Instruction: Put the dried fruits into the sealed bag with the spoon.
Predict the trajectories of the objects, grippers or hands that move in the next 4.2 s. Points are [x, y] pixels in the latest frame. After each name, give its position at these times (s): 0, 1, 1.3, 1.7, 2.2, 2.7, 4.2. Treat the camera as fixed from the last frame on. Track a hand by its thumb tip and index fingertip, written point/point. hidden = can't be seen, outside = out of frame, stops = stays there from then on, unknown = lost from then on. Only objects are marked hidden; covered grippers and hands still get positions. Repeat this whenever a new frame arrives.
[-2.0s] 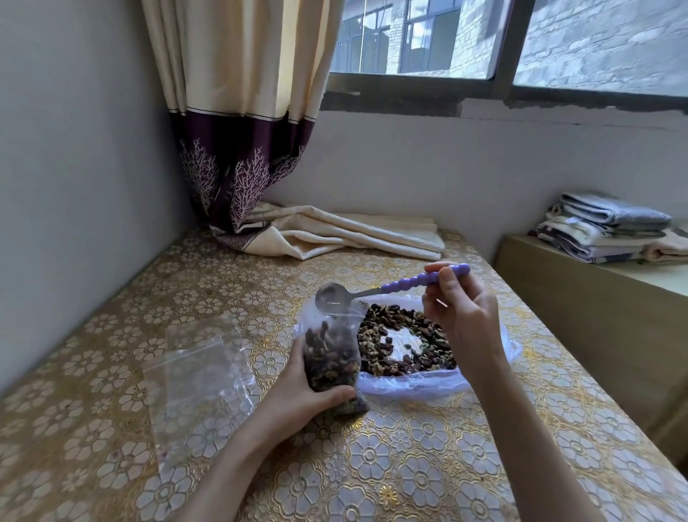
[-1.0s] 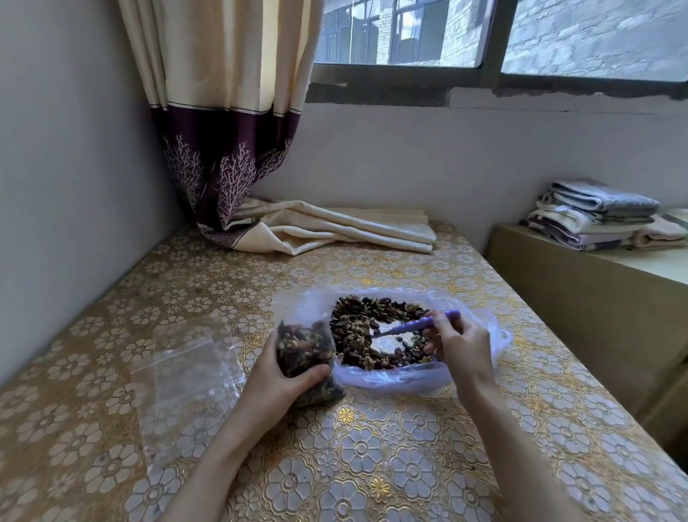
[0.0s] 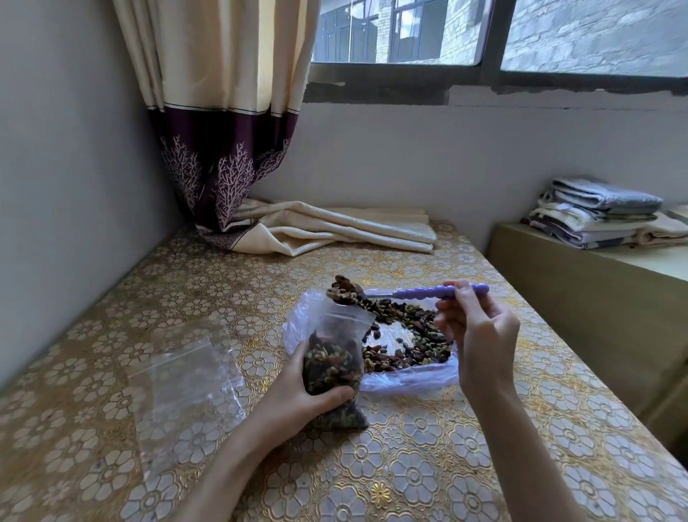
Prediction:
metal spoon with purple handle: [409, 293] [435, 321] [402, 323] [400, 324] [418, 300] [392, 305] [403, 329]
zip bag filled with dried fruit: [334, 368] [302, 351] [300, 351] [303, 352] [321, 360] [324, 363] [309, 357]
left hand: [358, 398]/[333, 335] [331, 373]/[306, 334] [329, 370]/[303, 332] [330, 369]/[301, 327] [347, 383]/[323, 337] [349, 384]/[324, 333] [333, 375]/[310, 335]
right hand: [458, 283]/[443, 287] [458, 303]/[449, 319] [421, 321]/[413, 322] [423, 323]/[414, 324] [456, 304]/[448, 303] [440, 308]/[431, 303] [433, 323]/[424, 325]

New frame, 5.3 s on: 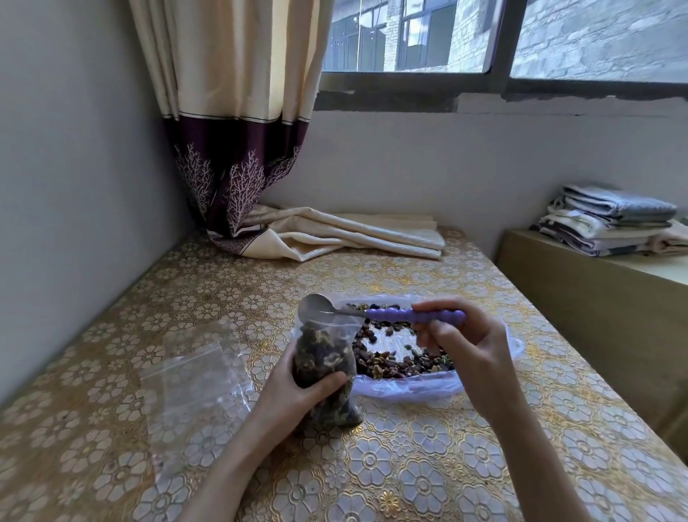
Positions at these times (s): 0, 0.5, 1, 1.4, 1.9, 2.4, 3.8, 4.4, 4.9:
metal spoon with purple handle: [382, 314] [445, 318] [430, 340] [415, 347] [434, 330] [430, 295] [408, 337] [426, 329] [418, 303]
zip bag filled with dried fruit: [327, 369] [311, 361] [311, 361] [315, 362] [331, 371] [333, 373] [312, 365] [322, 370] [328, 374]
left hand: [348, 383]/[327, 339] [334, 371]/[316, 338] [334, 370]/[316, 338] [338, 371]/[317, 335] [347, 378]/[331, 339] [350, 382]/[334, 341] [336, 381]/[317, 339] [341, 379]/[327, 344] [346, 380]/[334, 355]
right hand: [429, 327]/[414, 313] [479, 314]/[470, 310] [464, 324]/[453, 332] [447, 335]/[435, 339] [471, 323]/[459, 325] [476, 292]/[465, 291] [437, 329]/[426, 330] [462, 320]/[453, 326] [465, 303]/[452, 297]

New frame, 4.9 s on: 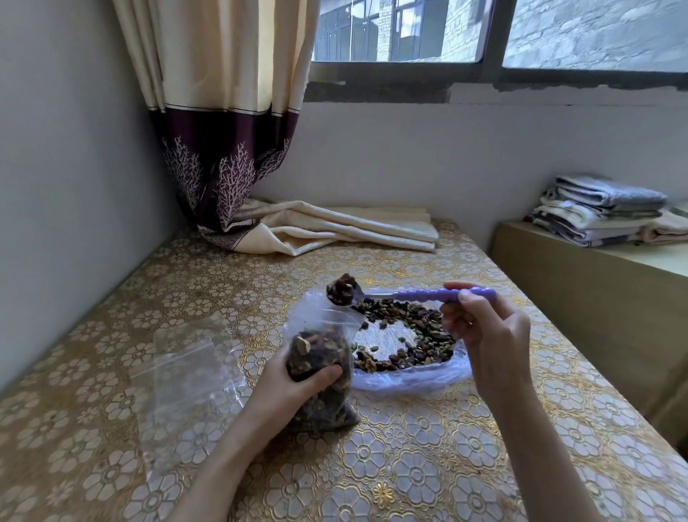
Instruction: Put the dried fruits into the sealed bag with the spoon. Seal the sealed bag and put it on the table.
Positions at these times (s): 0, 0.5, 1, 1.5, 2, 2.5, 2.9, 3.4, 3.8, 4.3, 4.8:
metal spoon with purple handle: [411, 295] [420, 291] [432, 327] [408, 336] [433, 301] [397, 298] [425, 291] [445, 345] [482, 373] stops
zip bag filled with dried fruit: [320, 368] [320, 369] [289, 348] [301, 358] [320, 369] [323, 371] [321, 369] [332, 370] [339, 370] [340, 368] [370, 387]
left hand: [339, 373]/[327, 348] [340, 374]/[326, 349] [311, 357]/[297, 324] [325, 369]/[302, 332] [338, 374]/[325, 342] [340, 375]/[327, 344] [343, 376]/[324, 335] [351, 387]/[333, 340] [364, 385]/[346, 330] [370, 377]/[356, 326] [329, 361]/[332, 338]
right hand: [457, 294]/[444, 288] [463, 297]/[455, 290] [455, 309]/[447, 320] [438, 320]/[426, 327] [474, 300]/[464, 296] [438, 297]/[429, 293] [467, 291]/[460, 285] [482, 339]/[471, 338] [412, 341]/[408, 324] [375, 334]/[366, 320] [398, 330]/[393, 337]

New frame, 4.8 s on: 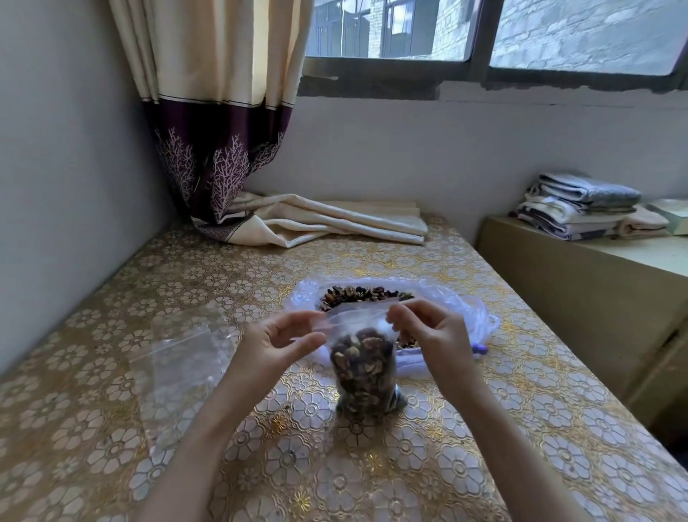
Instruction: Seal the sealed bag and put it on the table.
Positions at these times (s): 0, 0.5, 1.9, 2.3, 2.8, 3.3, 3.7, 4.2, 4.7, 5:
zip bag filled with dried fruit: [362, 364] [357, 354] [355, 370] [355, 370] [355, 373] [355, 377] stops
left hand: [324, 340]/[326, 320] [324, 328]/[326, 320] [326, 335]/[328, 337] [334, 333]/[340, 337] [347, 340]/[345, 341] [354, 343]/[352, 343] [353, 346]/[353, 343] [350, 343]/[346, 341] [321, 350]/[308, 350] [340, 363]/[334, 344]
right hand: [389, 311]/[384, 319] [390, 321]/[381, 324] [384, 331]/[383, 337] [377, 334]/[374, 337] [365, 335]/[366, 337] [356, 343]/[357, 342] [354, 343]/[354, 344] [357, 342]/[356, 343] [382, 337]/[377, 339] [387, 327]/[387, 336]

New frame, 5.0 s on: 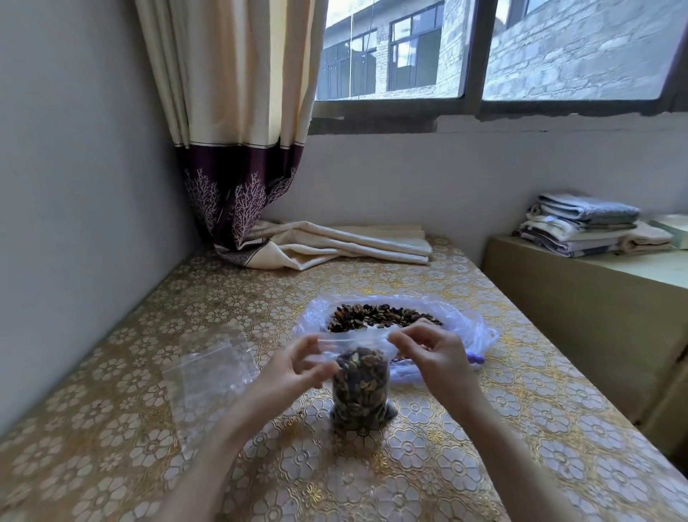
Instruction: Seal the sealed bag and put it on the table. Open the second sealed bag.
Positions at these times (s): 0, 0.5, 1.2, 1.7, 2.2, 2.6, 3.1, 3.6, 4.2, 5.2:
zip bag filled with dried fruit: [360, 381] [346, 338] [378, 265] [375, 276] [379, 281] stops
empty clear zip bag: [211, 393] [211, 393] [211, 393] [211, 393] [201, 398] [208, 397] [254, 307] [320, 332] [309, 332] [316, 336]
empty clear zip bag: [217, 357] [217, 357] [217, 357] [217, 357] [224, 369] [239, 378] [245, 351] stops
left hand: [345, 367]/[341, 353] [345, 343]/[341, 333] [266, 339]/[267, 321] [264, 336]/[268, 323] [262, 372]/[253, 337] [239, 367]/[219, 344] [253, 303]/[238, 281] [327, 363]/[335, 341] [321, 359]/[320, 360] [327, 365]/[333, 363]
right hand: [387, 336]/[387, 345] [358, 356]/[359, 327] [370, 274]/[390, 259] [373, 278]/[383, 268] [316, 373]/[310, 359] [313, 389]/[306, 378] [329, 361]/[320, 369] [348, 345]/[333, 346] [333, 358]/[325, 356] [329, 366]/[327, 372]

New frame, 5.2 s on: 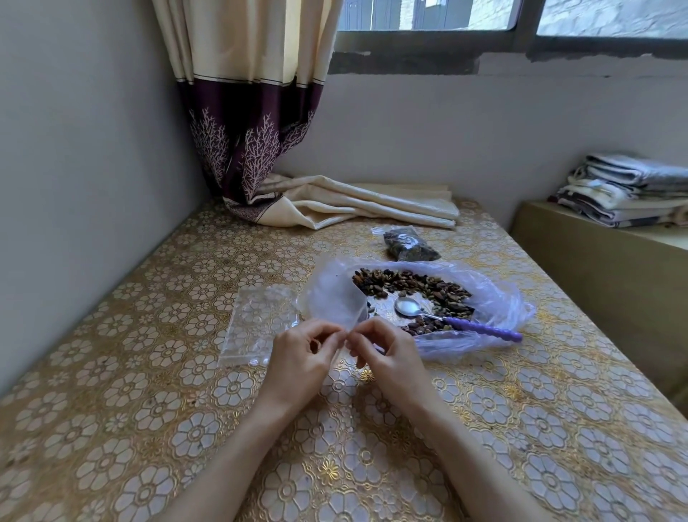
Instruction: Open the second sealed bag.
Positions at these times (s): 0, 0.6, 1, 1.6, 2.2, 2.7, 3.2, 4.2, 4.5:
empty clear zip bag: [334, 302] [335, 302] [334, 302] [342, 313] [347, 302] [340, 304] [330, 341] [346, 354] [360, 357]
left hand: [346, 334]/[352, 332] [350, 339]/[356, 335] [345, 336]/[352, 339] [324, 323]/[325, 322] [356, 342]/[349, 342] [367, 359]/[355, 337] [355, 390]/[343, 286] [362, 402]/[358, 311] [383, 397]/[375, 320]
right hand: [348, 336]/[346, 342] [349, 331]/[348, 342] [345, 335]/[347, 347] [374, 325]/[380, 347] [376, 320]/[375, 320] [376, 303]/[360, 306] [337, 368]/[320, 345] [353, 379]/[338, 335] [368, 367]/[356, 341]

